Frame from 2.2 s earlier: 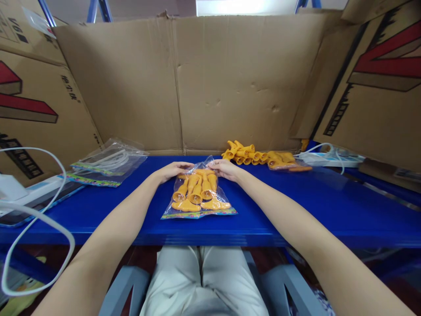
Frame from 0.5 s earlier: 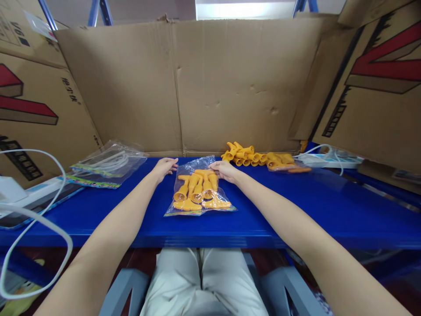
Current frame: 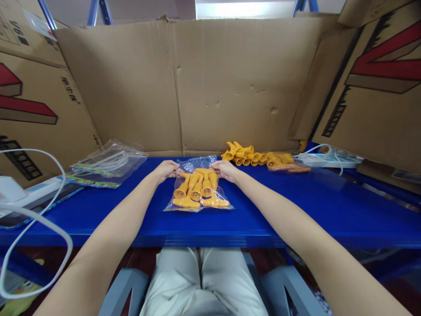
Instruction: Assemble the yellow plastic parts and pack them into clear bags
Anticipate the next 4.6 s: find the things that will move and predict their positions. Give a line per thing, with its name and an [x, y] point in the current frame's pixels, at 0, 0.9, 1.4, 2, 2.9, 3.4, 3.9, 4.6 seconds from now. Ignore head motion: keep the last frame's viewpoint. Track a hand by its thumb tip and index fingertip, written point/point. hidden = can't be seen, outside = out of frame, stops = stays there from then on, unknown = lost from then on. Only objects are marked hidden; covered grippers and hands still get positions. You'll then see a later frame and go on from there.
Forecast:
clear bag full of yellow parts: [198, 186] [195, 186] [195, 190] [223, 137] [288, 154] stops
left hand: [184, 165]/[179, 167] [177, 168]/[181, 171] [184, 164]/[190, 168] [174, 159]/[180, 155] [178, 163]/[182, 158] [167, 166]/[162, 159] [151, 159]/[136, 153] [109, 164]/[90, 164]
right hand: [211, 167]/[210, 166] [215, 166]/[215, 170] [207, 170]/[206, 171] [238, 138]/[239, 137] [280, 151]/[299, 150] [287, 146]/[311, 138] [215, 170]/[206, 166] [216, 170]/[215, 172]

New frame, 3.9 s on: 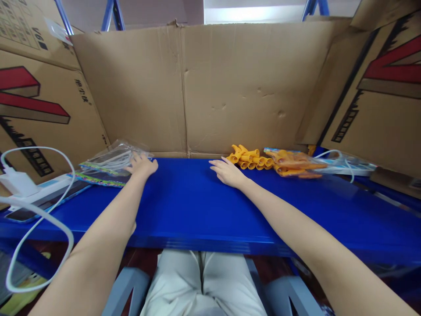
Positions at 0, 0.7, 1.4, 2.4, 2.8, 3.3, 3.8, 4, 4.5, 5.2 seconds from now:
clear bag with colorful header: [117, 158] [117, 158] [117, 158] [119, 155] [160, 145] [179, 165] stops
left hand: [156, 159]/[142, 152] [116, 163]/[98, 162] [151, 168]/[144, 165] [142, 161]/[144, 156] [164, 153]/[171, 150] [171, 171]/[178, 172] [173, 172]/[178, 172] [173, 171]/[178, 172] [173, 172]/[178, 172] [170, 173]/[178, 173]
right hand: [219, 172]/[210, 168] [221, 172]/[219, 174] [224, 173]/[220, 173] [238, 164]/[232, 154] [236, 165]/[230, 156] [239, 163]/[236, 157] [237, 166]/[236, 160] [239, 163]/[236, 158] [242, 161]/[237, 159] [241, 153]/[238, 147]

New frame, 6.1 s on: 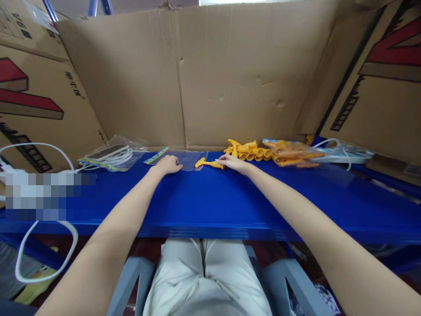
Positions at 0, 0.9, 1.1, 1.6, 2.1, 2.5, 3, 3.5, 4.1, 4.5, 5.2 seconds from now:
clear bag with colorful header: [178, 159] [180, 158] [183, 159] [188, 162] [199, 163] [209, 165] [209, 165] [195, 161] [186, 158] [186, 161] [188, 163]
yellow plastic horn part: [210, 163] [212, 163] [211, 162] [202, 167] [198, 166] [196, 166] [195, 166] [188, 164] [179, 161] stops
yellow plastic horn part: [234, 149] [234, 149] [234, 149] [234, 149] [234, 149] [234, 149] [234, 149] [234, 149] [234, 147] [225, 145] [213, 160]
left hand: [181, 167]/[177, 166] [196, 167]/[194, 168] [198, 165]/[198, 166] [180, 157]/[176, 155] unknown
right hand: [214, 160]/[216, 160] [220, 169]/[220, 168] [217, 166]/[217, 165] [211, 171]/[211, 168] [210, 169]/[207, 167] [204, 170]/[203, 165] [206, 171]/[202, 165] [214, 160]/[210, 157] [232, 156]/[231, 154] [230, 148]/[229, 144] [218, 163]/[216, 159]

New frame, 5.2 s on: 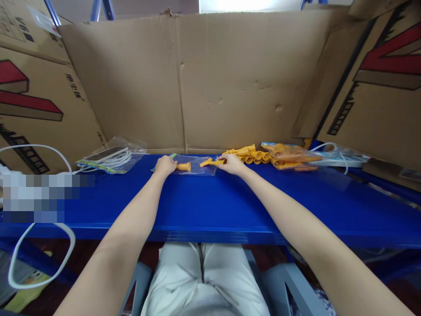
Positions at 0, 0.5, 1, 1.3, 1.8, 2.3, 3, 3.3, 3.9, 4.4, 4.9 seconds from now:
clear bag with colorful header: [187, 165] [188, 165] [190, 167] [191, 171] [204, 169] [201, 169] [191, 164] stops
yellow plastic horn part: [181, 167] [181, 167] [183, 170] [183, 175] [195, 175] [194, 174] [185, 171] stops
yellow plastic horn part: [212, 162] [206, 169] [207, 164] [200, 168] [203, 164] [199, 163] [187, 160] stops
yellow plastic horn part: hidden hidden hidden hidden hidden hidden hidden [242, 154] [236, 154] [243, 151] [217, 162]
left hand: [176, 162]/[175, 165] [174, 164]/[174, 161] [176, 167]/[179, 162] [181, 164]/[183, 161] [194, 161]/[195, 160] [193, 163]/[192, 160] [181, 160]/[177, 159] stops
right hand: [217, 165]/[215, 162] [216, 172]/[216, 170] [213, 167]/[215, 167] [206, 171]/[207, 169] [208, 167]/[208, 164] [219, 161]/[215, 162] [237, 159]/[235, 154] [239, 162]/[239, 156] [233, 156]/[235, 158] [243, 140]/[244, 144] [218, 167]/[212, 154]

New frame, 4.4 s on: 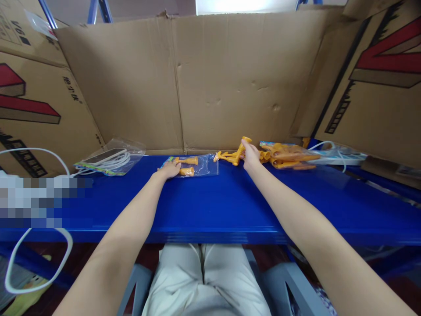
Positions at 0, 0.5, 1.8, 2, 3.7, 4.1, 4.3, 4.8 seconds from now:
yellow plastic horn part: [241, 151] [216, 163] [212, 164] [211, 164] [197, 168] [197, 168] stops
left hand: [181, 162]/[179, 159] [180, 161]/[179, 158] [185, 158]/[186, 165] [187, 158]/[187, 167] [191, 161]/[191, 160] stops
right hand: [242, 140]/[243, 144] [217, 167]/[211, 155] [221, 165]/[218, 165] [219, 167]/[216, 166] [203, 172]/[196, 171] [203, 171]/[197, 170] [204, 170]/[199, 170] [232, 161]/[229, 158]

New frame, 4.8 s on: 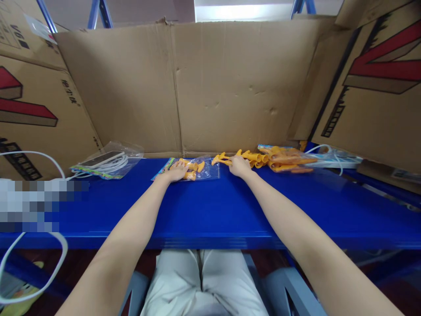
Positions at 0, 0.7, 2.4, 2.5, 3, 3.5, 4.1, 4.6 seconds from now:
yellow plastic horn part: [224, 162] [229, 157] [204, 171] [203, 171] [199, 170] stops
yellow plastic horn part: hidden hidden [230, 160] [230, 160] [230, 160] [231, 160] [232, 157] [227, 170]
left hand: [189, 165]/[188, 162] [184, 163]/[182, 159] [186, 154]/[197, 165] [186, 154]/[198, 165] unknown
right hand: [230, 164]/[227, 161] [221, 153]/[223, 149] [211, 172]/[207, 172] [210, 172]/[209, 172] [210, 170]/[206, 170] [235, 166]/[233, 159] [226, 148]/[231, 147] [220, 165]/[222, 162]

